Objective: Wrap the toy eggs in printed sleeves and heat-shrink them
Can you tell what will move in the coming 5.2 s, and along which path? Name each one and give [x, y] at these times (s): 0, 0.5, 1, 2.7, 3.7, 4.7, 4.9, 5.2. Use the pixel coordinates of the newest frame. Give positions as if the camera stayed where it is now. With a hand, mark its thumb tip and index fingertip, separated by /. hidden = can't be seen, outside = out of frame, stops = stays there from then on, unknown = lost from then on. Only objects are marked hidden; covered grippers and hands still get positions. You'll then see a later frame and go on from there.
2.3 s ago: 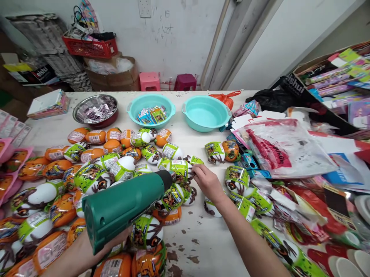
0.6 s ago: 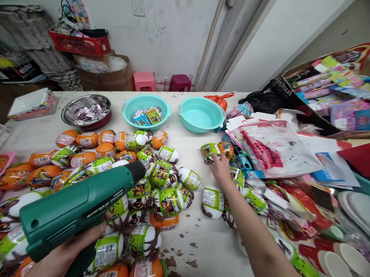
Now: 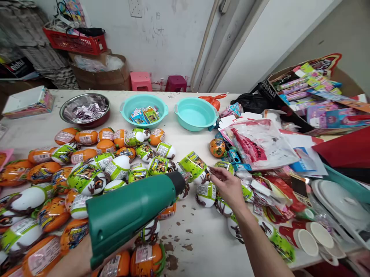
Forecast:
green heat gun: [133, 209] [113, 237] [108, 225] hidden hidden hidden hidden [143, 229]
white egg in green sleeve: [195, 167] [189, 182] [187, 197] [165, 193] hidden hidden hidden hidden
white egg in green sleeve: [226, 197] [226, 197] [226, 197] [226, 197] [224, 192] [194, 182] [196, 182] [202, 190]
left hand: [123, 242]/[122, 231] [112, 268]/[115, 257] [107, 257]/[112, 241] unknown
right hand: [210, 174]/[210, 169] [198, 196]/[196, 192] [206, 201]/[201, 193] [223, 158]/[225, 156] [215, 192]/[232, 186] [205, 201]/[197, 192] [212, 193]/[206, 184] [214, 197]/[212, 189]

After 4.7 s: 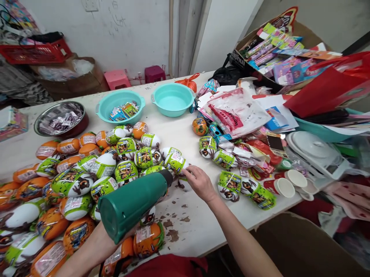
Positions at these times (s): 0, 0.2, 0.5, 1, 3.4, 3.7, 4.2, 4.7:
green heat gun: hidden hidden [127, 208] hidden [163, 238] [157, 236] [143, 230] [88, 255]
white egg in green sleeve: [175, 160] [178, 160] [184, 165] [175, 171] [124, 155] stops
white egg in green sleeve: [229, 185] [229, 185] [229, 185] [229, 185] [229, 185] [191, 202] [195, 220] [185, 198]
right hand: [189, 175]/[181, 169] [194, 166]/[188, 160] [195, 169]/[194, 163] [176, 187]/[177, 181] [206, 232]/[214, 212] [201, 217]/[203, 206] [212, 226]/[204, 220] [180, 227]/[185, 216]

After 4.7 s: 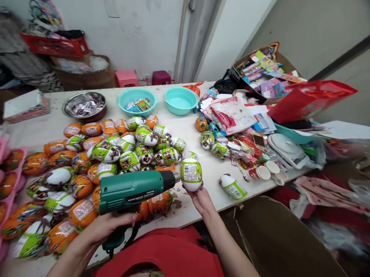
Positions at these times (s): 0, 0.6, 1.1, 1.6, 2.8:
green heat gun: [133, 189] [71, 197] [127, 201] [168, 204] [185, 184]
white egg in green sleeve: [191, 172] [128, 152] hidden hidden hidden
white egg in green sleeve: [233, 187] [233, 187] [228, 180] [195, 184] [205, 179]
left hand: [134, 217]/[134, 218] [88, 212]/[94, 207] unknown
right hand: [190, 185]/[192, 181] [148, 157]/[149, 152] [223, 175]/[231, 169] [207, 180]/[204, 185] [209, 189]/[213, 186]

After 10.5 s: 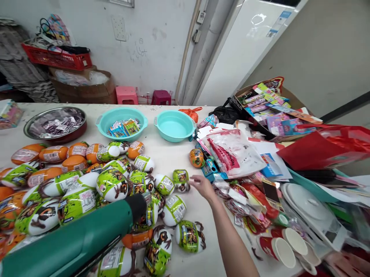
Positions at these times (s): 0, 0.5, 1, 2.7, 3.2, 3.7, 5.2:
orange egg in printed sleeve: [197, 158] [190, 153] [170, 225] [162, 195] stops
right hand: [191, 175]/[193, 172] [187, 157]/[193, 151] [180, 230]/[172, 207] outside outside outside unknown

